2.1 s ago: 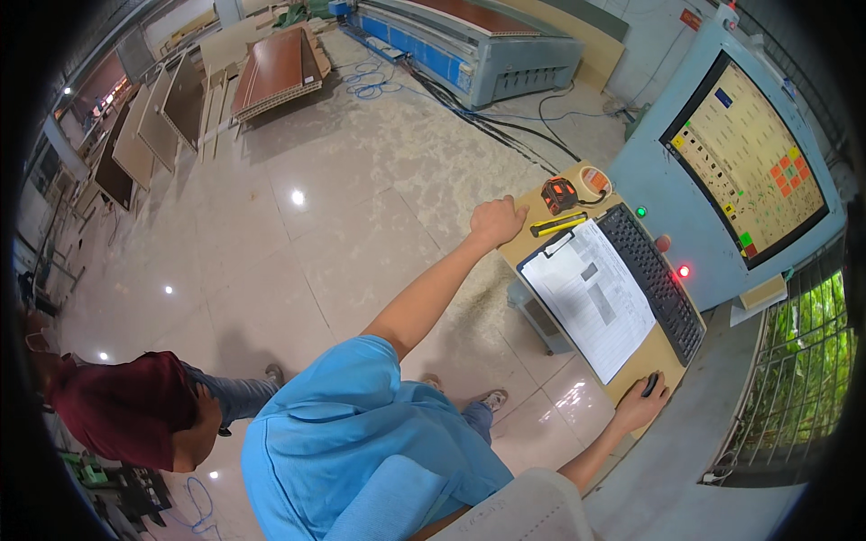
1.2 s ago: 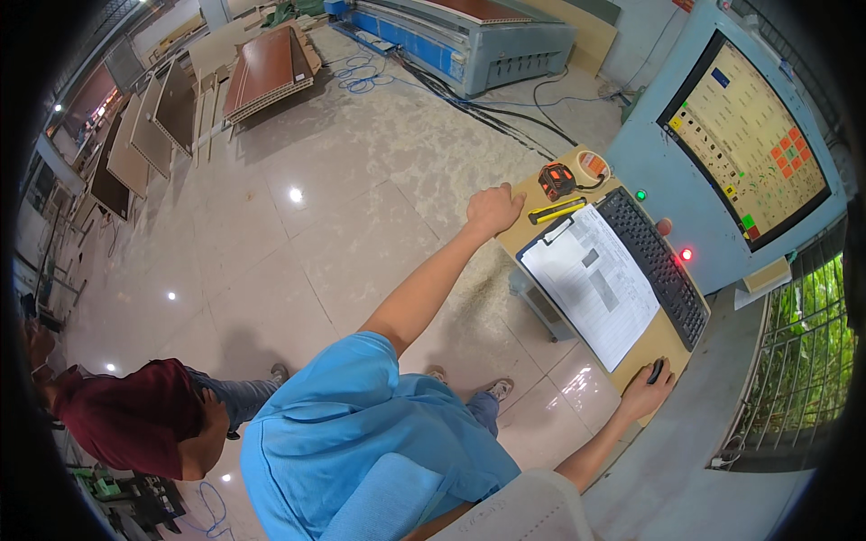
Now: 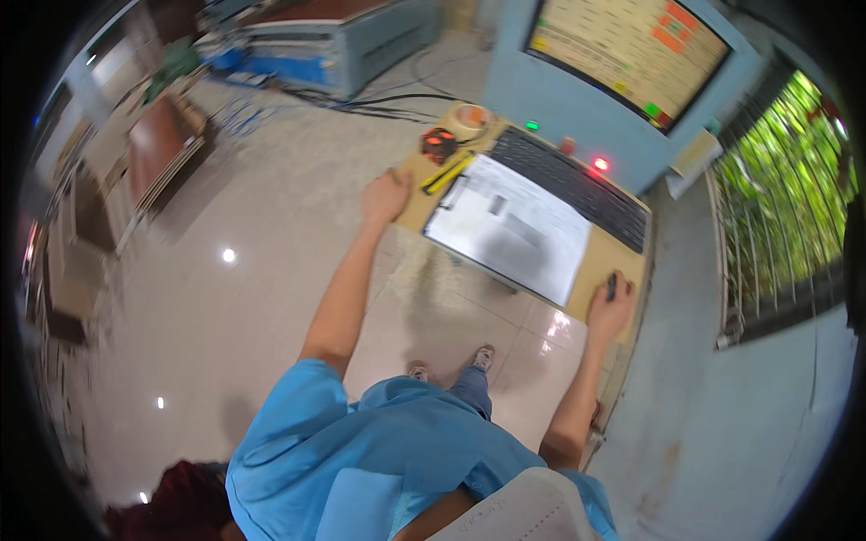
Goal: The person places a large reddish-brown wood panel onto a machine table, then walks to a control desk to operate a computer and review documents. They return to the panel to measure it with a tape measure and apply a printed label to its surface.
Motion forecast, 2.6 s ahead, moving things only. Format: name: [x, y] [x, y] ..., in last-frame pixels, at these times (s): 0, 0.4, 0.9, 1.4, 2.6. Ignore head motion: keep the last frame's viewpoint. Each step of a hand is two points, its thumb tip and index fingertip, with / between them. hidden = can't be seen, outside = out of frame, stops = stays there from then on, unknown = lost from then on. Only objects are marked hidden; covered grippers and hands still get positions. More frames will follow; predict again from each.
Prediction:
left hand: [409, 172]/[394, 181] [407, 173]/[390, 181] [412, 173]/[396, 184] [413, 173]/[396, 184] [428, 196]/[423, 210]
right hand: [606, 287]/[620, 272] [604, 287]/[618, 272] [608, 286]/[621, 270] [608, 285]/[622, 270] outside

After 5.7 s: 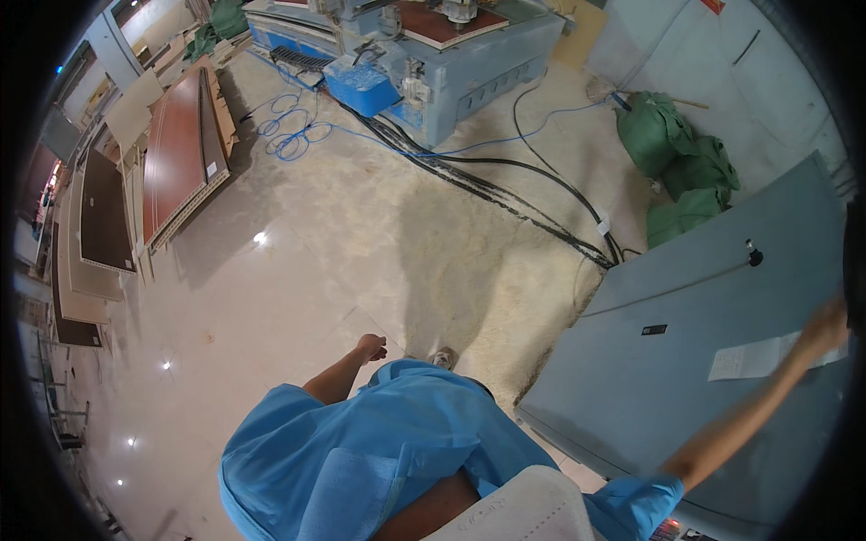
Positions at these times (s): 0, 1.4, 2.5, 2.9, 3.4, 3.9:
thin metal tool: hidden hidden [390, 388] [362, 456] [362, 497] hidden
left hand: [384, 339]/[385, 345] [386, 320]/[387, 325] [455, 365]/[456, 367] [407, 434]/[411, 433] [373, 496]/[375, 495] [446, 524]/[446, 523]
right hand: [833, 285]/[844, 262] [479, 309]/[476, 315] outside outside outside outside

